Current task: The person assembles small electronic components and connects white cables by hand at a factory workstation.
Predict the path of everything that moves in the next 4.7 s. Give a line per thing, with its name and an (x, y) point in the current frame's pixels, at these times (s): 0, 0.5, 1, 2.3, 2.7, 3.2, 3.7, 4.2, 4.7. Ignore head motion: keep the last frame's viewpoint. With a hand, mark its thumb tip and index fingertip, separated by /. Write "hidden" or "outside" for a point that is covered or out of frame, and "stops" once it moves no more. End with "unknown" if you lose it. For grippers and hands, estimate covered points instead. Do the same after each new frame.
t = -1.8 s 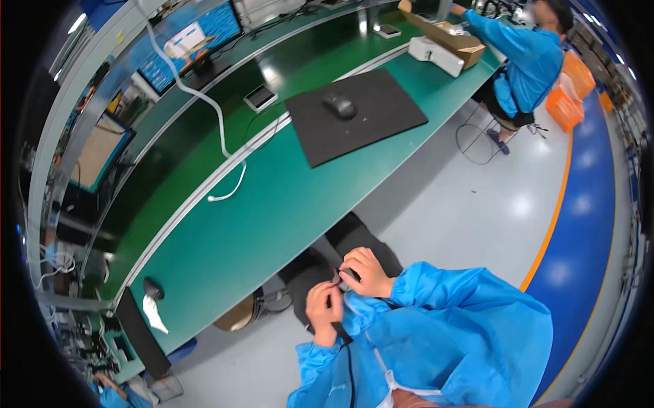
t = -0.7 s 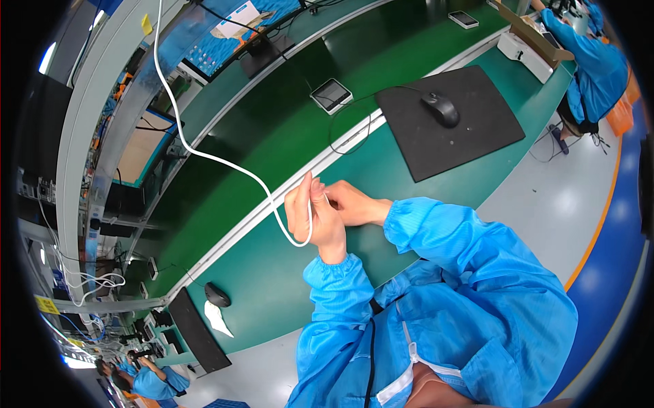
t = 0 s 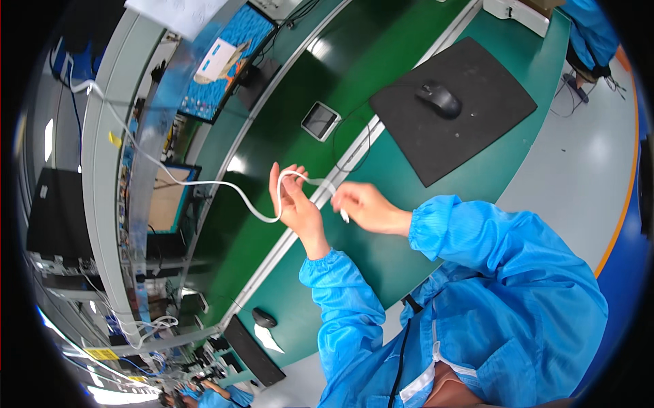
white cable: (220, 183) (247, 132) (272, 147) (258, 141) (258, 142) (261, 143) (261, 143) (261, 145) (257, 152)
small white device with screen: (320, 120) (307, 138) (305, 202) (308, 199) (307, 200) (308, 200) (309, 199) (305, 201) (311, 199)
black wired mouse: (438, 99) (438, 99) (438, 99) (432, 101) (441, 113) stops
left hand: (289, 177)/(278, 165) (319, 149)/(283, 133) (322, 205)/(286, 206) (327, 203)/(289, 203) (326, 204)/(290, 203) (328, 204)/(292, 203) (328, 204)/(293, 202) (325, 206)/(292, 204) (330, 205)/(290, 203)
right hand: (335, 201)/(335, 206) (339, 175)/(346, 175) (332, 203)/(336, 199) (424, 109)/(429, 76) (440, 135)/(435, 92) (445, 123)/(432, 107) (446, 122)/(433, 106) (352, 190)/(342, 165) (336, 195)/(343, 199)

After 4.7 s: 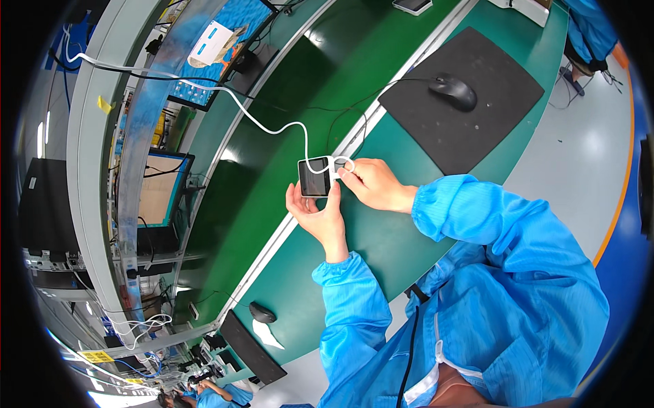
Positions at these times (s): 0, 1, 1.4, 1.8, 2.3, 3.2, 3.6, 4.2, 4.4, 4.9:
small white device with screen: (316, 176) (268, 191) (219, 228) stops
left hand: (335, 185)/(292, 183) (267, 217)/(243, 182) (323, 198)/(321, 189) (326, 191)/(330, 187) stops
right hand: (342, 173)/(348, 178) (340, 168)/(350, 178) (335, 167)/(342, 176) (324, 185)/(326, 194) stops

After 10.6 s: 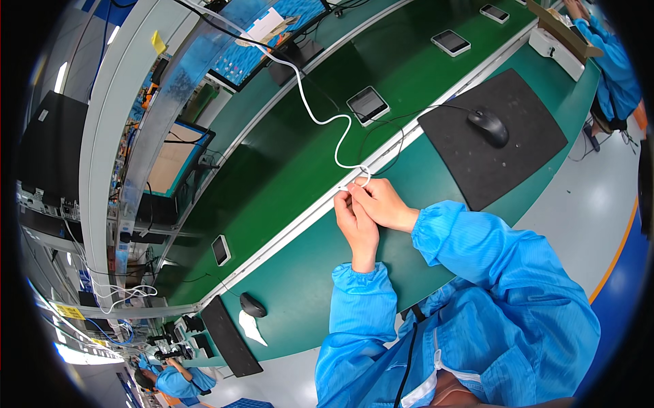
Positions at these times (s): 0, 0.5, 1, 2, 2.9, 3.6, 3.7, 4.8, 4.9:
white cable: (310, 112) (310, 113) (310, 113) (310, 90) (300, 96) (304, 112) (304, 112) (314, 109) (310, 110)
small white device with screen: (368, 105) (368, 105) (368, 105) (368, 105) (347, 140) (344, 181) (344, 182) (332, 177) (335, 176)
left hand: (354, 195)/(355, 190) (353, 195)/(355, 190) (354, 194)/(356, 190) (348, 174)/(338, 170) (341, 158)/(307, 145) (341, 190)/(305, 182) (340, 191)/(306, 182) (347, 184)/(311, 183) (348, 185)/(311, 183)
right hand: (351, 187)/(351, 196) (351, 188)/(351, 196) (350, 187)/(352, 197) (362, 167)/(360, 174) (358, 173)/(358, 181) (354, 185)/(354, 184) (353, 185)/(354, 184) (356, 176)/(362, 179) (355, 178)/(360, 180)

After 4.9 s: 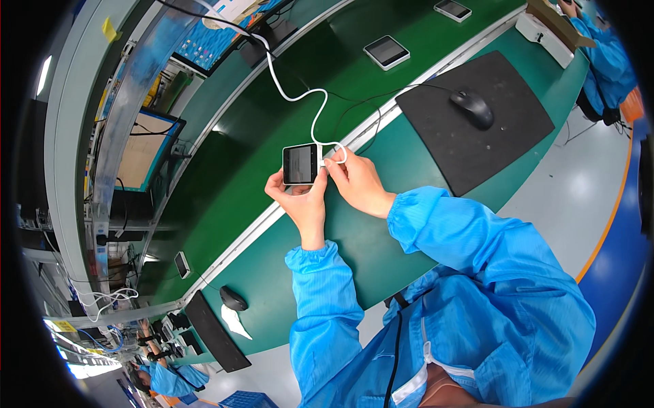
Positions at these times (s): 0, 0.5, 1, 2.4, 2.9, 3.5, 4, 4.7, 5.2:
white cable: (281, 92) (271, 92) (272, 87) (272, 83) (274, 80) (272, 90) (267, 83) (255, 72) (248, 79)
small white device with screen: (301, 164) (301, 166) (297, 163) (282, 160) (288, 155) (297, 162) (245, 174) (246, 180) (233, 194)
small white device with screen: (386, 52) (386, 52) (386, 52) (386, 52) (386, 52) (386, 52) (386, 52) (386, 52) (384, 70)
left hand: (322, 169)/(284, 169) (321, 172)/(285, 171) (317, 169)/(283, 170) (297, 163)/(270, 169) (303, 163)/(274, 166) (317, 171)/(283, 165) (268, 173)/(245, 181) (255, 184)/(233, 151) (319, 129)/(294, 103)
right hand: (330, 162)/(335, 164) (326, 161)/(330, 164) (324, 163)/(331, 168) (457, 111)/(462, 98) (335, 153)/(346, 148) (322, 162)/(325, 176) (343, 150)/(340, 166) (325, 162)/(330, 177) (326, 162)/(330, 178)

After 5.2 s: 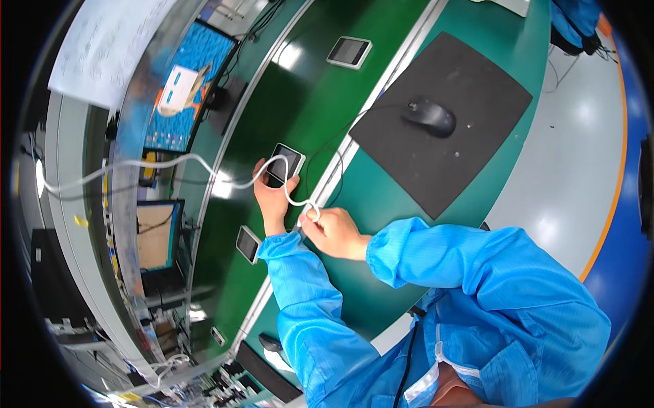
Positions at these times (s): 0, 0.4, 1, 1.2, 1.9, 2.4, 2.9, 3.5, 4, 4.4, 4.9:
white cable: (209, 169) (241, 169) (245, 164) (247, 160) (258, 149) (258, 149) (259, 151) (259, 151) (254, 161) (251, 166) (241, 171)
small white device with screen: (284, 163) (267, 251) (251, 269) (248, 271) (253, 281) (249, 278) (252, 277) (246, 285) (247, 286) (242, 284) (244, 243)
left hand: (295, 180)/(266, 161) (303, 233)/(276, 234) (309, 225)/(271, 233) (309, 225)/(268, 232) (309, 222)/(273, 227) (308, 220)/(280, 225) (312, 220)/(283, 223) (306, 224)/(274, 230) (310, 223)/(278, 226) (303, 223)/(265, 227) (269, 233)/(237, 233)
right hand: (302, 220)/(312, 230) (304, 221)/(312, 224) (307, 215)/(314, 220) (308, 213)/(315, 220) (427, 122)/(425, 95) (429, 122)/(415, 107) (430, 121)/(415, 107) (322, 228)/(338, 227) (319, 218)/(331, 230) (319, 221)/(332, 233) (314, 228)/(324, 235)

